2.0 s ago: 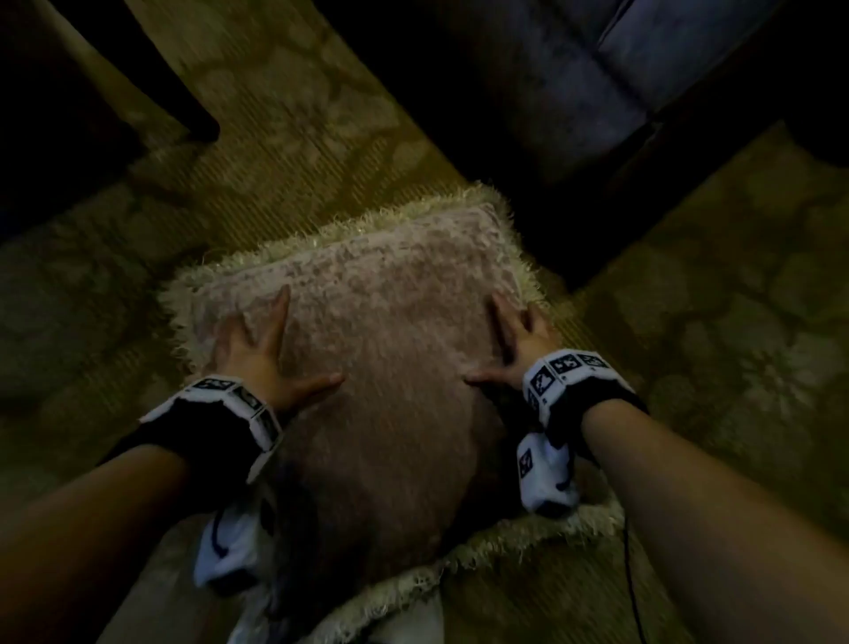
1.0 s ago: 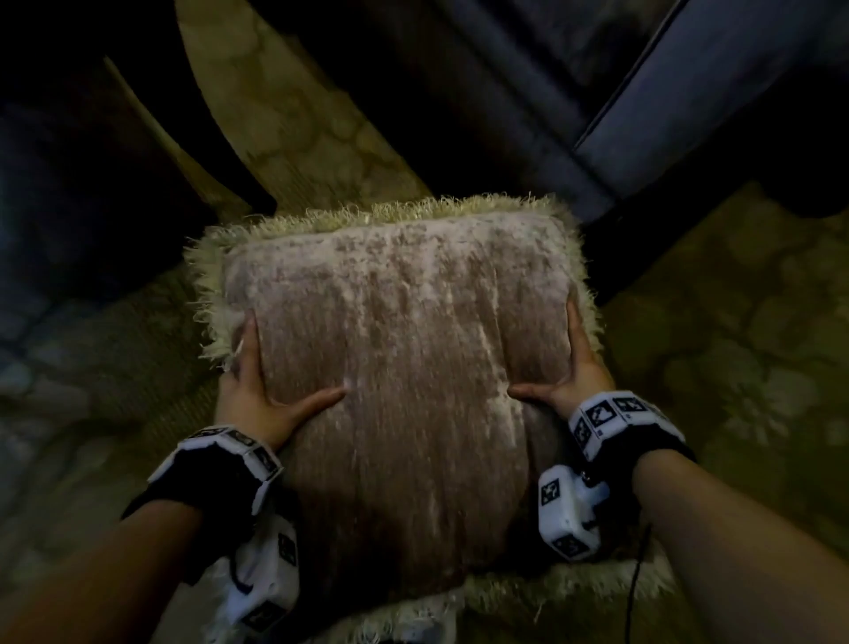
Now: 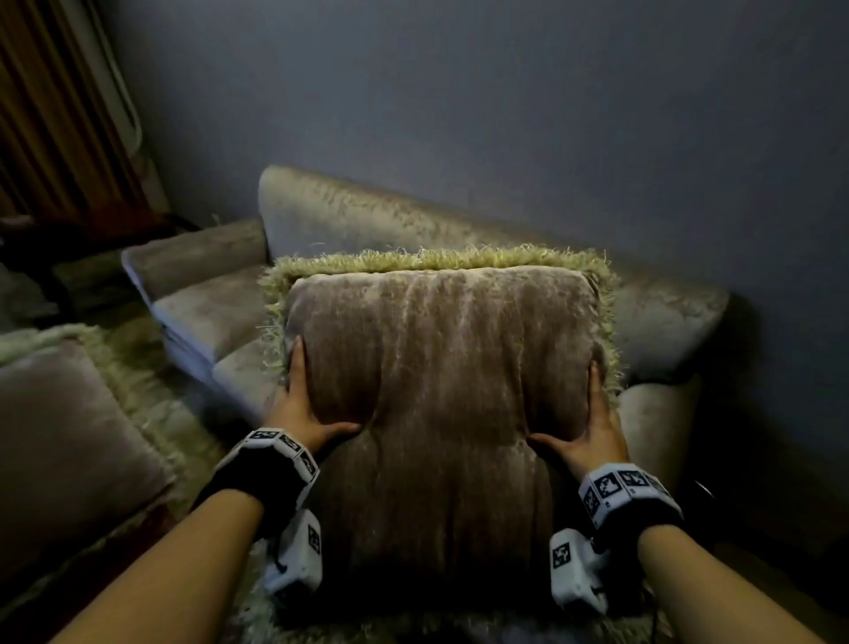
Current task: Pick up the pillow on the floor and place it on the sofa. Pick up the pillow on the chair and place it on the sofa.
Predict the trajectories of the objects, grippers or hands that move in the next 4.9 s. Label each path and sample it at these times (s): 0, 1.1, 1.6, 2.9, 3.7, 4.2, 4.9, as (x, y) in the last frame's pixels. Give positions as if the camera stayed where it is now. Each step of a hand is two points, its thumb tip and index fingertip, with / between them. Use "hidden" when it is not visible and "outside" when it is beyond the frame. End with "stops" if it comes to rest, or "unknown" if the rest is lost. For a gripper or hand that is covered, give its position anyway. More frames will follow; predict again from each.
brown velvet fringed pillow: (444, 438) (529, 344) (533, 364) (523, 352) stops
brown velvet fringed pillow: (66, 458) (66, 458) (66, 458) (66, 458) (66, 458) outside (36, 382)
left hand: (359, 425)/(290, 334) (486, 318)/(479, 280) (480, 344)/(477, 305) (220, 308)/(219, 301) outside outside outside
right hand: (526, 433)/(596, 360) (567, 358)/(614, 344) (559, 378)/(607, 366) (280, 295)/(276, 290) (75, 442)/(62, 394) (76, 436)/(75, 387) (129, 363)/(114, 328)

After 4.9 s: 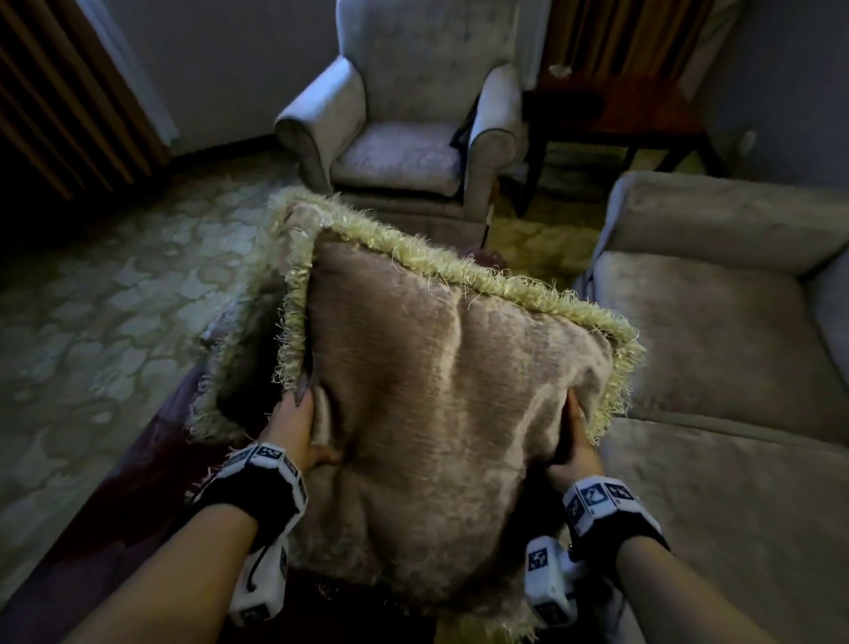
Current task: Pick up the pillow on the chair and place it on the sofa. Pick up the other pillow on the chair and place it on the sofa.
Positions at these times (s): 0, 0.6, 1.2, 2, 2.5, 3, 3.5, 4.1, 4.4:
brown velvet fringed pillow: (438, 425) outside outside outside outside stops
brown velvet fringed pillow: (252, 352) (252, 352) (252, 352) (252, 352) (252, 352) (252, 352) (252, 352) (340, 299) (356, 287)
left hand: (346, 455)/(308, 380) outside/(797, 382) outside outside outside (602, 317)/(584, 272) (347, 309)/(320, 246) (319, 324)/(287, 270) (332, 296)/(304, 240)
right hand: (543, 466)/(566, 387) outside outside outside outside (674, 332)/(674, 289) (421, 344)/(447, 292) (399, 352)/(447, 313) (416, 340)/(459, 303)

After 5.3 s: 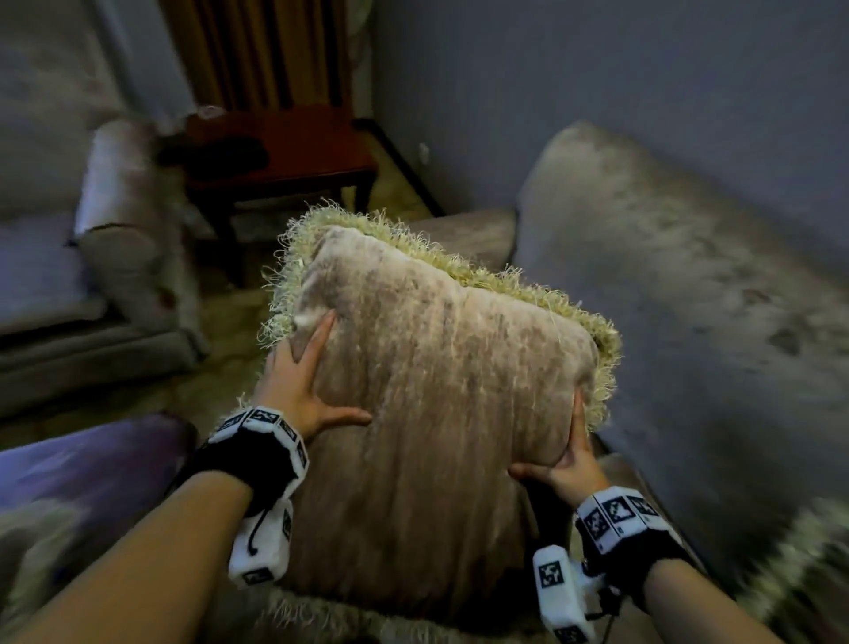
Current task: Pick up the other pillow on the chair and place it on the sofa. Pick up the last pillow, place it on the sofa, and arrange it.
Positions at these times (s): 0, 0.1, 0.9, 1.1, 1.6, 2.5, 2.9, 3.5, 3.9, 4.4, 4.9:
brown velvet fringed pillow: (431, 432) (500, 415) (624, 484) (619, 482) (637, 447) stops
brown velvet fringed pillow: (29, 558) (29, 558) (29, 558) (29, 558) (29, 558) (29, 558) (29, 558) outside outside (328, 304) (490, 324)
left hand: (375, 413)/(329, 308) (461, 391)/(421, 290) (629, 492)/(640, 418) (611, 464)/(624, 406) (440, 374)/(441, 345) outside outside outside outside (251, 289)/(188, 238) (434, 247)/(430, 193)
right hand: (494, 469)/(572, 377) (568, 462)/(654, 386) (678, 510)/(724, 462) (680, 505)/(722, 462) (487, 375)/(497, 364) outside outside outside outside (364, 274)/(388, 212) (504, 320)/(567, 303)

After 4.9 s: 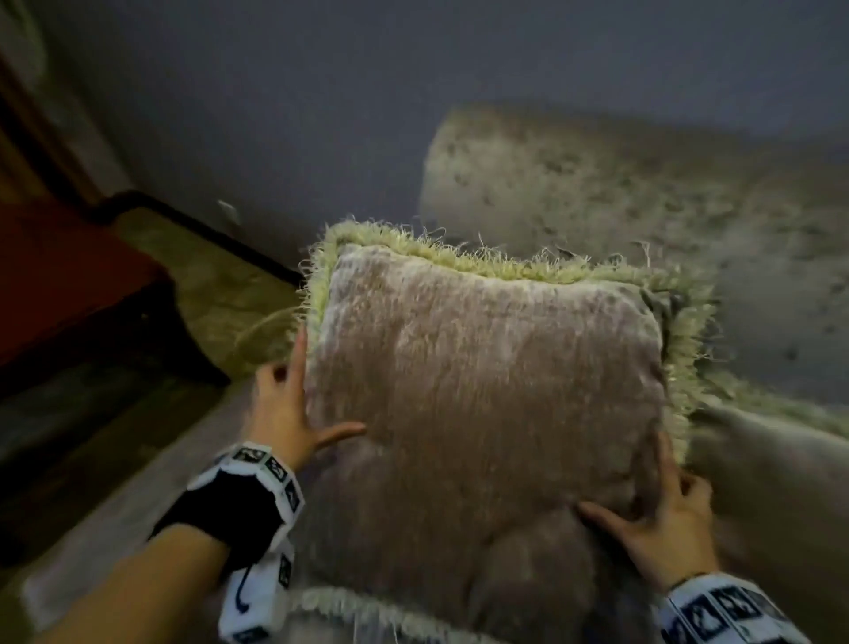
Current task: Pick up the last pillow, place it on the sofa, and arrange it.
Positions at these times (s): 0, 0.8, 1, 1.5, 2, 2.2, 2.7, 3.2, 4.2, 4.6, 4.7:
brown velvet fringed pillow: (776, 498) (776, 498) (776, 498) (776, 498) (776, 498) (776, 498) (776, 498) (776, 498) (812, 630) outside outside
brown velvet fringed pillow: (484, 445) (463, 429) (465, 433) (460, 422) (464, 390) (464, 329) (457, 354) (466, 353) (617, 391) stops
left hand: (364, 427)/(299, 325) (440, 370)/(483, 271) (442, 391)/(490, 305) (451, 359)/(461, 307) (427, 349)/(445, 268) (388, 325)/(377, 219) (427, 373)/(424, 260) (500, 441)/(521, 311) outside outside outside
right hand: (575, 506)/(659, 417) (543, 508)/(633, 453) (531, 498)/(619, 441) (531, 498)/(621, 424) (557, 465)/(628, 360) (565, 364)/(621, 245) (500, 396)/(546, 293) (538, 432)/(585, 342) outside outside outside

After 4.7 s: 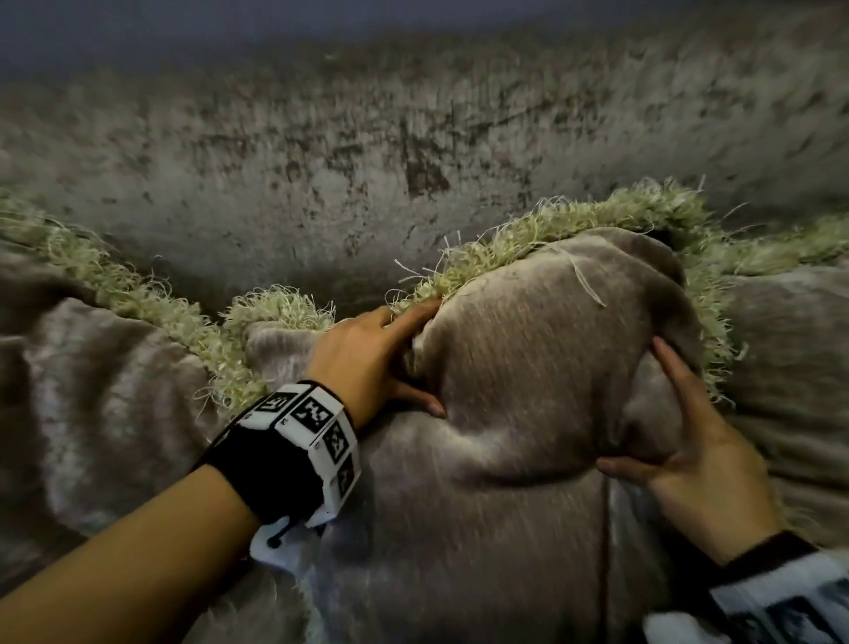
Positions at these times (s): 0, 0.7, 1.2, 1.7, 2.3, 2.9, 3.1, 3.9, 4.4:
brown velvet fringed pillow: (793, 378) (793, 378) (793, 378) (793, 378) (793, 378) outside outside outside outside
brown velvet fringed pillow: (497, 451) (422, 387) (429, 381) (417, 384) (471, 352) stops
left hand: (457, 415)/(445, 301) (363, 399)/(306, 242) (399, 448)/(347, 309) (497, 490)/(464, 333) outside outside outside outside outside
right hand: (591, 471)/(642, 332) (519, 418)/(541, 253) (498, 451)/(541, 300) (534, 447)/(577, 314) outside outside outside outside outside

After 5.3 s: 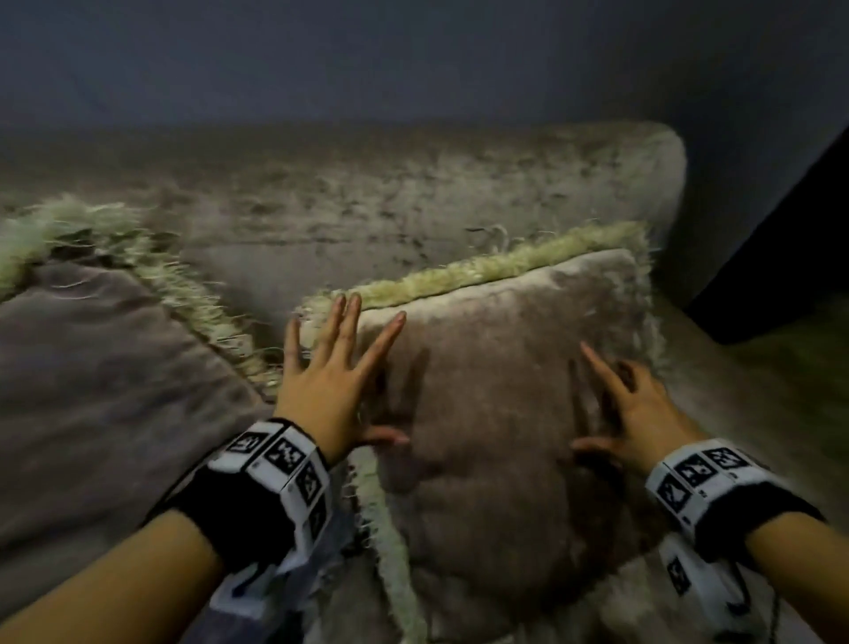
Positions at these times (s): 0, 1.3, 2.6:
brown velvet fringed pillow: (504, 425) (512, 422) (499, 403)
left hand: (412, 442)/(394, 308) (456, 453)/(460, 342) (469, 460)/(456, 343)
right hand: (564, 442)/(582, 338) (606, 443)/(647, 345) (575, 405)/(579, 315)

